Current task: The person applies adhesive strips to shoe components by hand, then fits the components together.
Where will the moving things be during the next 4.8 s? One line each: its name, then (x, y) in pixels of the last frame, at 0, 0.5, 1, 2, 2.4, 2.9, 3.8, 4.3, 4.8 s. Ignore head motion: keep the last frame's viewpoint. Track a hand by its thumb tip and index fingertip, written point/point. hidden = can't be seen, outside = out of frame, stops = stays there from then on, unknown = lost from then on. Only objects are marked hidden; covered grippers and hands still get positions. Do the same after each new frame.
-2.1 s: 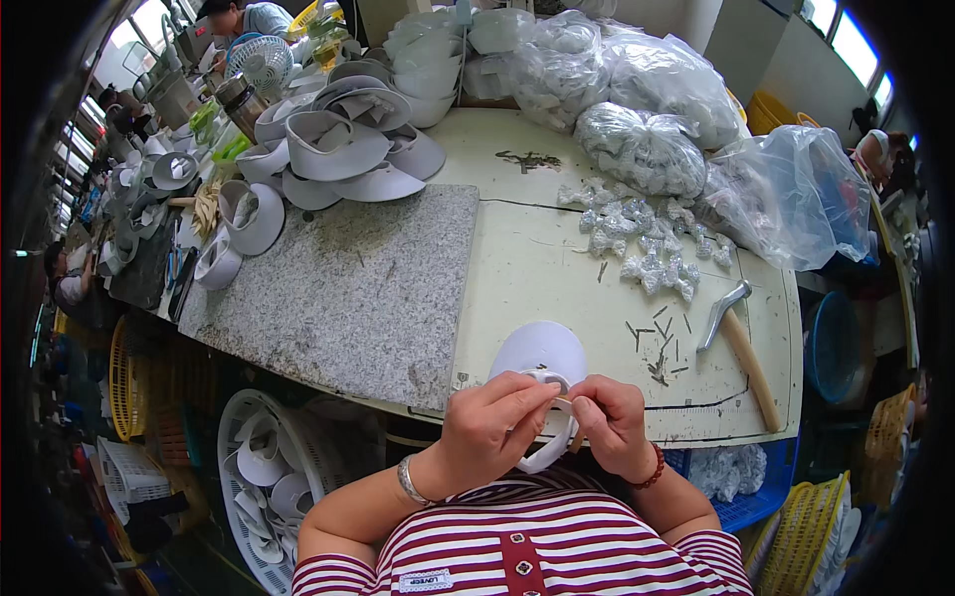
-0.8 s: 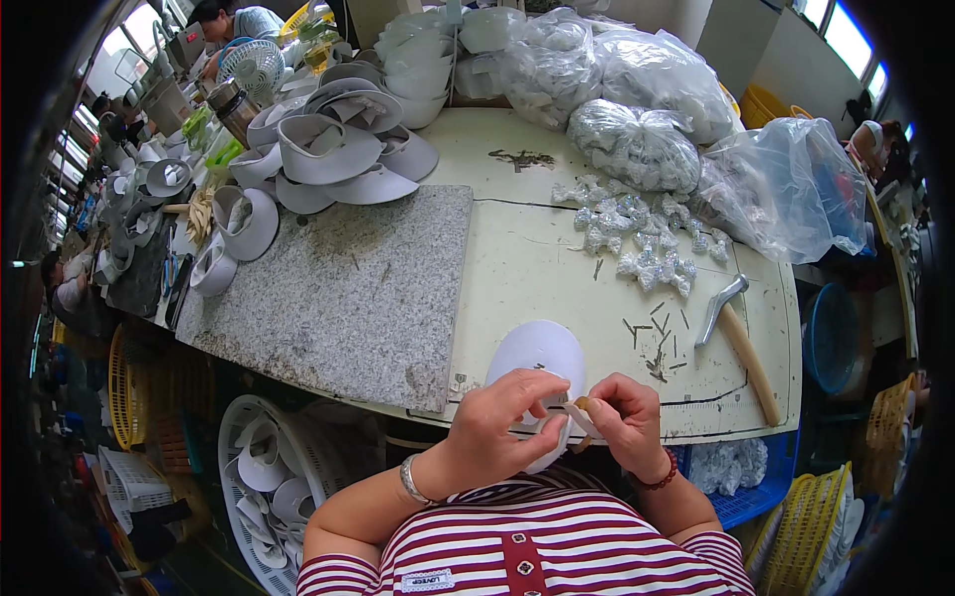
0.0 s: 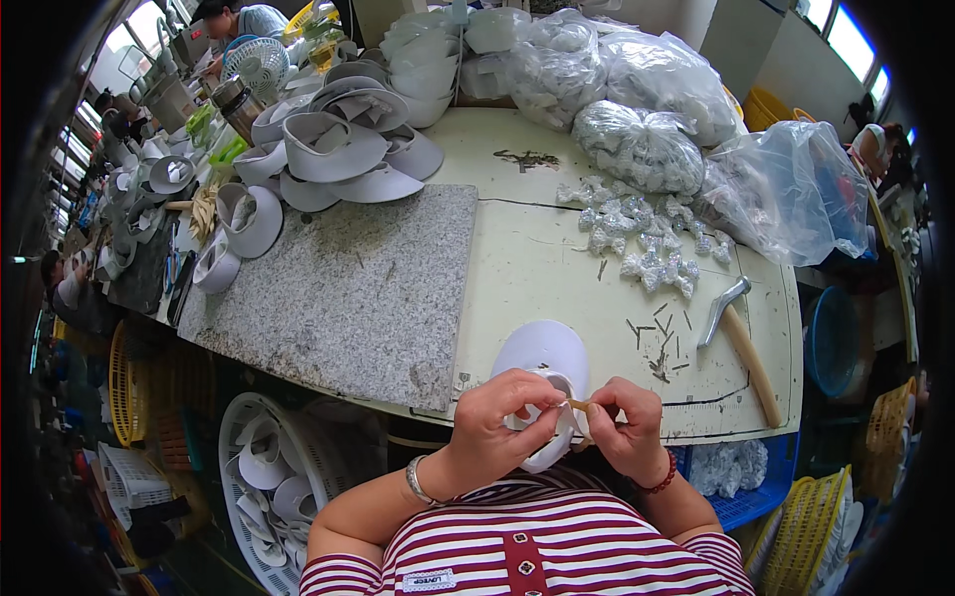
white shoe upper: (540, 380) (540, 380) (544, 385) (525, 424) (523, 426) stops
adhesive strip with tan backing: (576, 404) (564, 406) (566, 369) (545, 420) (543, 420) (547, 417) (541, 419) (541, 418) (545, 410)
left hand: (554, 410)/(562, 396) (551, 411)/(561, 398) (539, 380)/(520, 329) (518, 407)/(538, 379) (527, 406)/(540, 384) (540, 411)/(542, 383) (533, 400)/(539, 385) (540, 416)/(540, 388) (532, 413)/(530, 385)
right hand: (591, 406)/(593, 403) (562, 415)/(555, 384) (572, 380)/(570, 383) (561, 421)/(557, 437) (553, 422)/(555, 438) (553, 419)/(556, 438) (553, 421)/(557, 439) (549, 422)/(558, 432) (542, 414)/(561, 420)

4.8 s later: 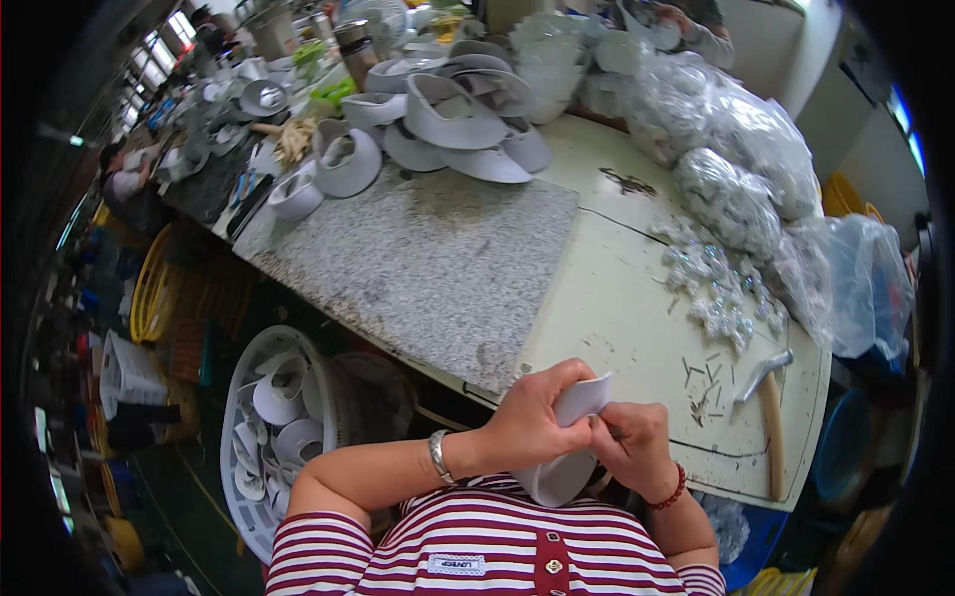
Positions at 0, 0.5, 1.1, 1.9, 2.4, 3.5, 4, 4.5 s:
white shoe upper: (567, 435) (299, 379) hidden hidden hidden hidden hidden hidden
white shoe upper: (346, 158) (346, 158) (346, 158) (408, 197) (485, 298) (578, 371) (587, 372) (587, 372)
adhesive strip with tan backing: (592, 422) (604, 409) (607, 405) (613, 401) (616, 398) (601, 408) (595, 404) (581, 399)
left hand: (585, 420)/(590, 393) (273, 380)/(267, 371) (269, 356)/(237, 337) (419, 225)/(424, 181) (532, 330)/(538, 295) (604, 415)/(611, 383) (583, 405)/(590, 394) (561, 392)/(572, 385)
right hand: (590, 424)/(604, 435) (605, 389)/(613, 411) (608, 392)/(615, 410) (600, 392)/(611, 407) (620, 379)/(622, 398) (631, 381)/(624, 403) (609, 403)/(591, 404) (592, 417)/(587, 401)

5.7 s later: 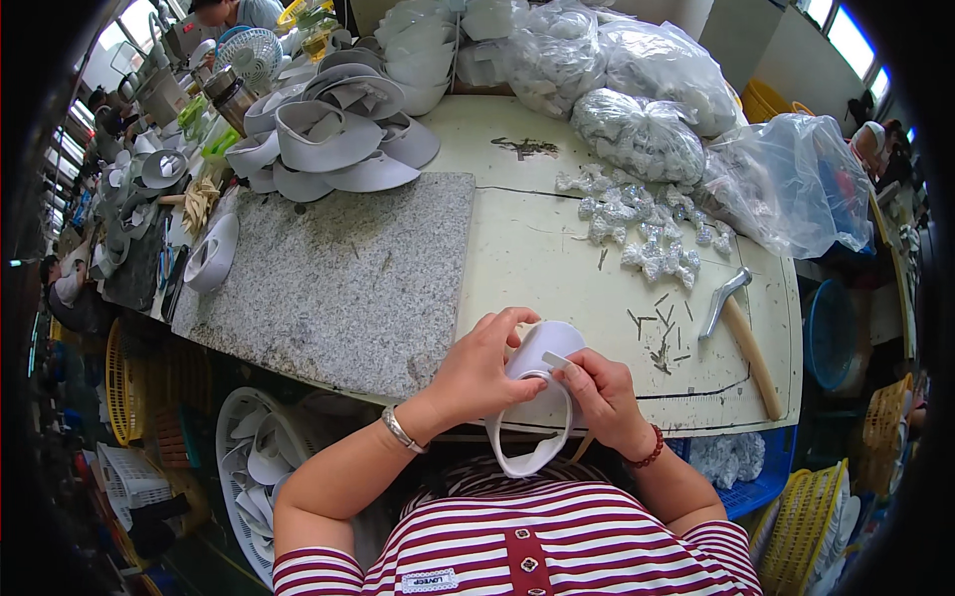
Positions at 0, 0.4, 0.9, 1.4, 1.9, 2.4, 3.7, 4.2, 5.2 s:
white shoe upper: (537, 387) (526, 413) (521, 417) (525, 414) (311, 418) hidden hidden hidden hidden
white shoe upper: (212, 253) (212, 253) (212, 253) (212, 253) (212, 253) (212, 253) (497, 356) stops
adhesive strip with tan backing: (555, 361) (549, 404) (540, 406) (542, 399) (571, 368) (552, 375) (544, 384) (543, 400) (543, 360)
left hand: (537, 386)/(530, 331) (539, 419)/(530, 374) (541, 421)/(531, 368) (547, 404)/(531, 369) (299, 423)/(280, 413) (283, 564)/(294, 590) (540, 422)/(539, 395) (535, 405)/(533, 396) (494, 339)/(478, 290)
right hand: (570, 368)/(560, 376) (567, 405)/(558, 417) (556, 407)/(556, 419) (551, 403)/(566, 415) (569, 349)/(583, 370) (552, 363)/(567, 378) (558, 391)/(553, 393) (550, 402)/(550, 398) (545, 377)/(541, 371)

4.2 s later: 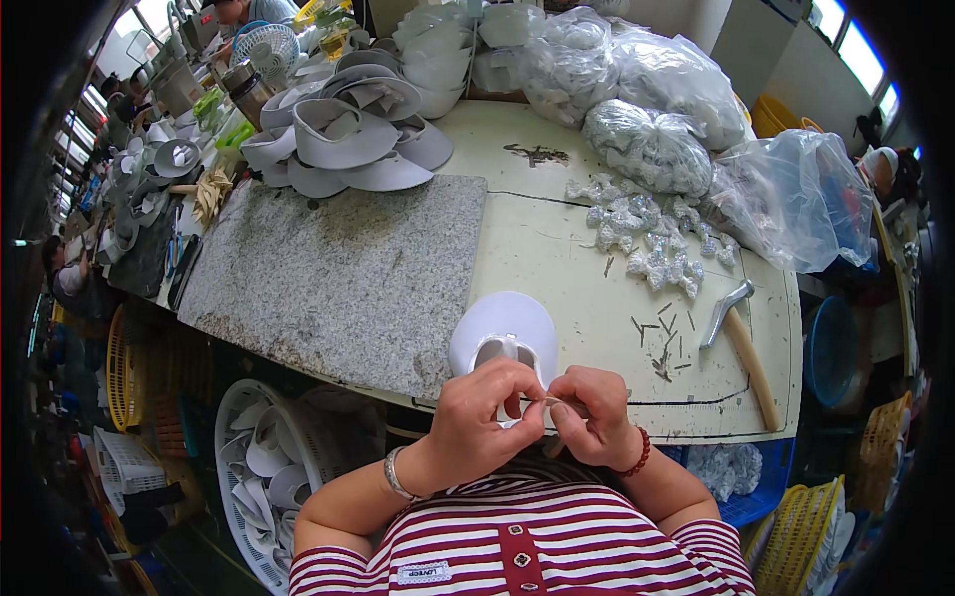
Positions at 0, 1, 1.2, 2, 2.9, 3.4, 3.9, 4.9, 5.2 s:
white shoe upper: (503, 358) (503, 358) (503, 358) (516, 421) (514, 424) (513, 432) (256, 450) hidden hidden
white shoe upper: (343, 134) (343, 134) (343, 134) (343, 134) (343, 134) (343, 134) (343, 134) (319, 131) (388, 265)
adhesive strip with tan backing: (548, 401) (549, 363) (537, 361) (529, 415) (535, 419) (530, 423) (548, 380) (533, 384) (526, 397)
left hand: (540, 406)/(538, 397) (502, 340)/(488, 291) (507, 337)/(483, 290) (520, 384)/(520, 380) (529, 419)/(521, 372) (515, 423)/(512, 390) (234, 460)/(239, 450) (330, 165)/(342, 121) (450, 303)/(437, 247)
right hand: (554, 404)/(554, 399) (550, 379)/(546, 373) (546, 374)/(544, 373) (543, 418)/(543, 433) (540, 428)/(552, 437) (526, 425)/(546, 431) (549, 380)/(569, 396) (533, 388)/(551, 398) (529, 402)/(542, 406)

